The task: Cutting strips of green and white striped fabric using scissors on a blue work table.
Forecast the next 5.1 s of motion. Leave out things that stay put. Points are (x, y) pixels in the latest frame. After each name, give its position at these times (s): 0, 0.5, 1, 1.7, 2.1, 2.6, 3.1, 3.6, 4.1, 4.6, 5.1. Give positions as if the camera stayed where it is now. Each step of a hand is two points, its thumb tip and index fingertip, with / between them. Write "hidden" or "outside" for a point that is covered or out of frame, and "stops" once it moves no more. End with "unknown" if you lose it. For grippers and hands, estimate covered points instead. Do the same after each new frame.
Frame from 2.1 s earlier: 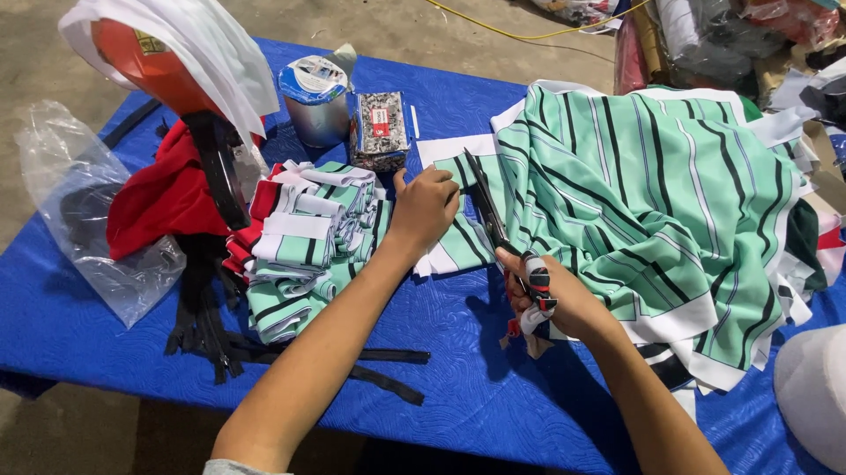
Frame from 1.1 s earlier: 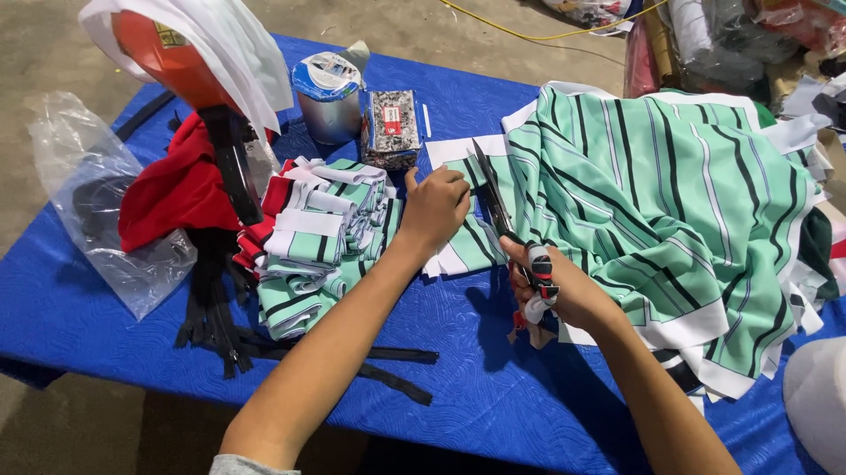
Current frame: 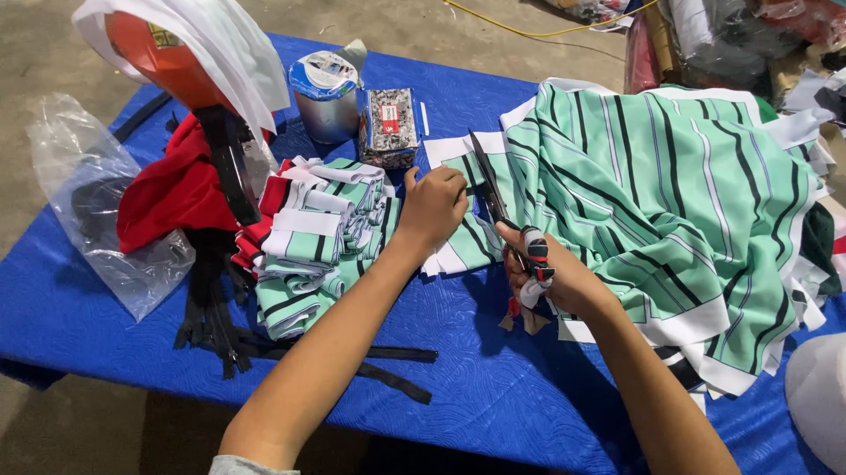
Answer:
large scissors with cloth-wrapped handles: (505, 222) (505, 218) (497, 215) (489, 204) (489, 201) (497, 206) (597, 204) (615, 202) stops
green and white striped fabric strip: (464, 237) (464, 237) (463, 238) (461, 239) (461, 239) (460, 238) (461, 239) (494, 253) (511, 235) (473, 233) (490, 233)
left hand: (461, 192)/(465, 187) (461, 194)/(466, 187) (461, 195)/(467, 188) (462, 194)/(466, 189) (462, 194)/(466, 188) (456, 176)/(458, 169) (465, 186)/(459, 184) (518, 246)/(530, 218) (499, 234)/(503, 220) (446, 177)/(462, 200) (494, 211)/(510, 197)
right hand: (491, 229)/(512, 270) (491, 224)/(509, 266) (482, 219)/(505, 266) (479, 207)/(499, 252) (479, 202)/(496, 247) (495, 212)/(518, 256) (571, 235)/(596, 259) (538, 219)/(559, 201) (568, 209)/(566, 194) (504, 277)/(511, 268) (496, 248)/(517, 228)

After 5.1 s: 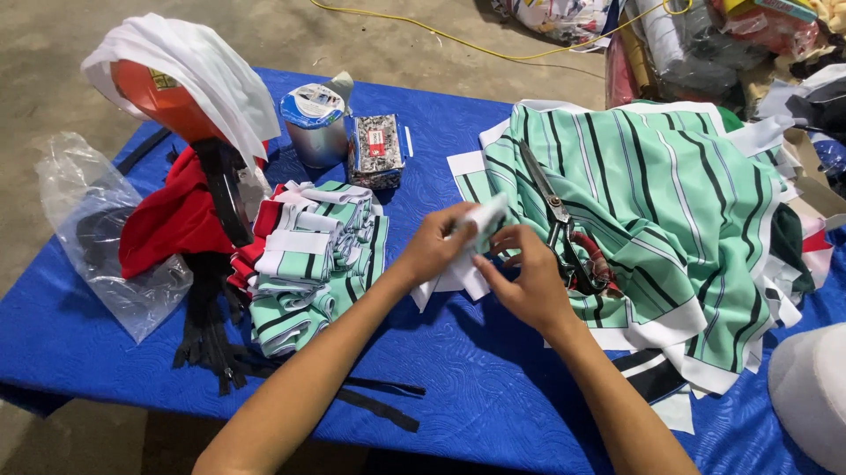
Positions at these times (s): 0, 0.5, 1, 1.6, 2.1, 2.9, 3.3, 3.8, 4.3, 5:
green and white striped fabric strip: (472, 245) (488, 251) (489, 231) (500, 243) (485, 258) (476, 246) (473, 285) (461, 275) (486, 275) (487, 277)
left hand: (475, 224)/(489, 211) (499, 253)/(507, 232) (452, 226)/(473, 212) (494, 261)/(501, 232) (478, 219)/(479, 233) (474, 207)/(496, 228) (433, 177)/(441, 198) (440, 192)/(451, 207) (497, 257)/(492, 259) (495, 279)/(495, 265)
right hand: (477, 259)/(496, 240) (514, 241)/(516, 225) (551, 237)/(545, 219) (521, 237)/(520, 246) (517, 231)/(512, 250) (477, 253)/(501, 229) (487, 326)/(475, 302) (492, 250)/(512, 243) (527, 225)/(527, 215) (532, 239)/(521, 223)

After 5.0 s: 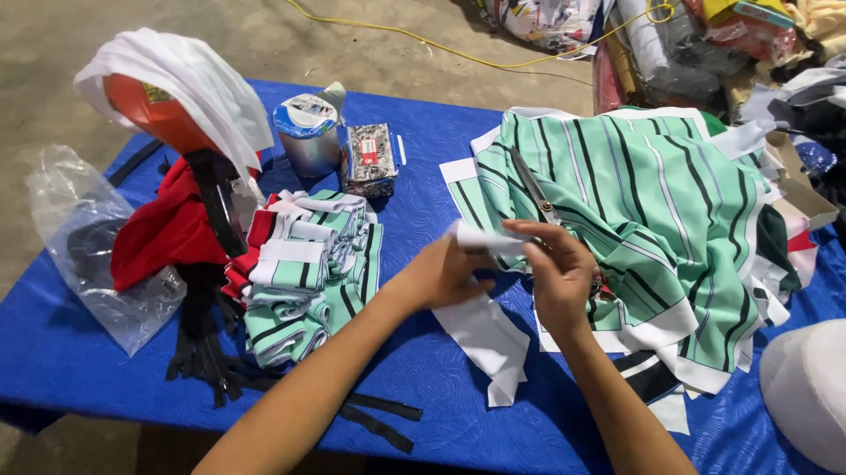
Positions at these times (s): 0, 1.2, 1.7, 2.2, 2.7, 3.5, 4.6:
green and white striped fabric strip: (481, 284) (449, 253) (450, 260) (454, 255) (457, 246) (448, 228) (441, 234)
left hand: (489, 285)/(489, 271) (427, 194)/(421, 228) (435, 199)/(420, 209) (421, 195)/(423, 206) (447, 206)/(427, 233) (413, 177)/(406, 174) (413, 190)/(418, 185)
right hand: (524, 245)/(514, 230) (452, 334)/(481, 329) (461, 306)/(459, 293) (458, 304)/(453, 272) (473, 281)/(487, 261) (498, 252)/(508, 211) (474, 264)/(492, 231)

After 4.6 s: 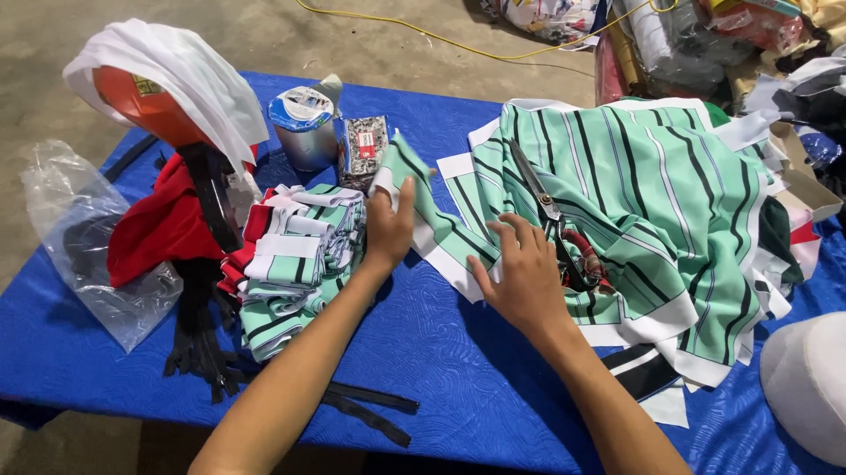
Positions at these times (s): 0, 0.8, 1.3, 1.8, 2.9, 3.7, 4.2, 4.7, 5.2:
green and white striped fabric strip: (439, 227) (479, 248) (531, 240) (488, 258) (484, 244) (480, 271) (478, 272) (477, 270) (473, 265)
left hand: (410, 183)/(416, 178) (496, 255)/(459, 203) (485, 239)/(498, 247) (482, 264)/(478, 261) (464, 219)/(446, 187) (478, 249)/(468, 255) (474, 247)/(479, 192) (478, 248)/(486, 223) (467, 222)/(474, 221)
right hand: (472, 257)/(490, 224) (511, 232)/(513, 228) (632, 189)/(630, 193) (542, 162)/(549, 168) (488, 178)/(492, 157) (492, 261)/(501, 234) (506, 244)/(498, 232) (500, 240)/(497, 232) (499, 235)/(501, 232)

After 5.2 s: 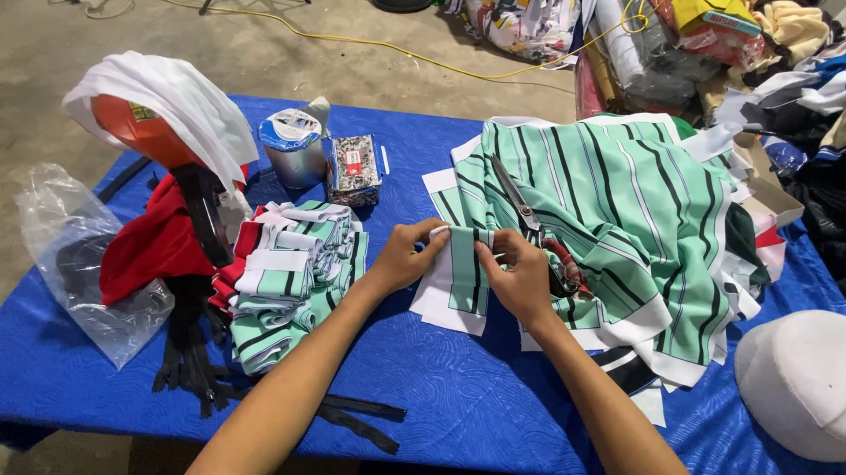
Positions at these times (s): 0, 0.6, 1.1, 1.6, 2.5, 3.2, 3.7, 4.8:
green and white striped fabric strip: (456, 274) (452, 270) (449, 280) (445, 282) (452, 278) (455, 277) (473, 247) (391, 218)
left hand: (449, 233)/(456, 233) (437, 241)/(457, 234) (456, 250)/(454, 261) (456, 272)/(457, 249) (440, 286)/(456, 270) (442, 280)/(462, 252) (472, 243)/(475, 225) (430, 220)/(441, 243)
right hand: (480, 245)/(481, 242) (477, 253)/(475, 245) (466, 284)/(468, 272) (455, 308)/(461, 296) (472, 289)/(464, 267) (466, 287)/(470, 275) (497, 250)/(493, 228) (377, 219)/(387, 207)

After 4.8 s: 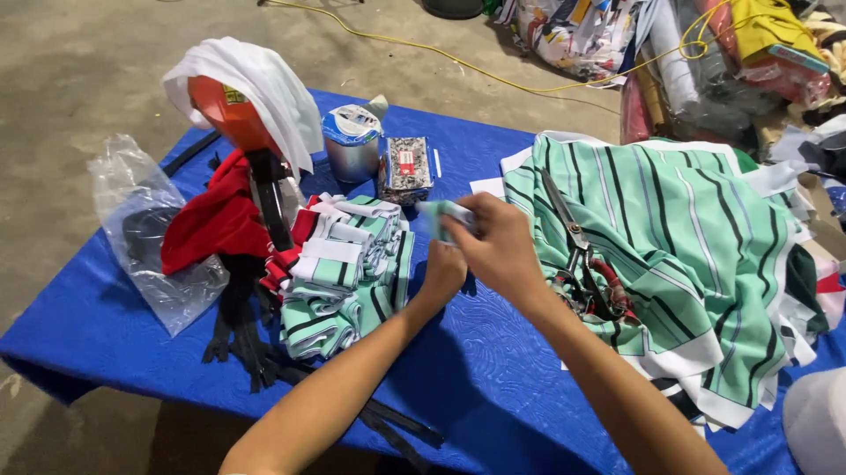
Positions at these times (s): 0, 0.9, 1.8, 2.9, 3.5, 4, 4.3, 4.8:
large scissors with cloth-wrapped handles: (578, 237) (578, 237) (578, 237) (585, 247) (596, 221) (624, 224) (609, 225) (619, 224)
green and white striped fabric strip: (447, 220) (303, 317) (303, 308) stops
left hand: (482, 227)/(488, 251) (511, 256)/(498, 273) (528, 292)/(534, 249) (552, 249)/(520, 226) (527, 230)/(517, 192) (541, 249)/(516, 208) (517, 228)/(507, 191) (541, 251)/(515, 216)
right hand: (439, 221)/(449, 210) (304, 324)/(340, 297) (479, 283)/(495, 271) (575, 282)/(595, 292) (634, 237)/(581, 254) (662, 239)/(612, 242) (620, 244)/(579, 247) (622, 232)/(581, 242)

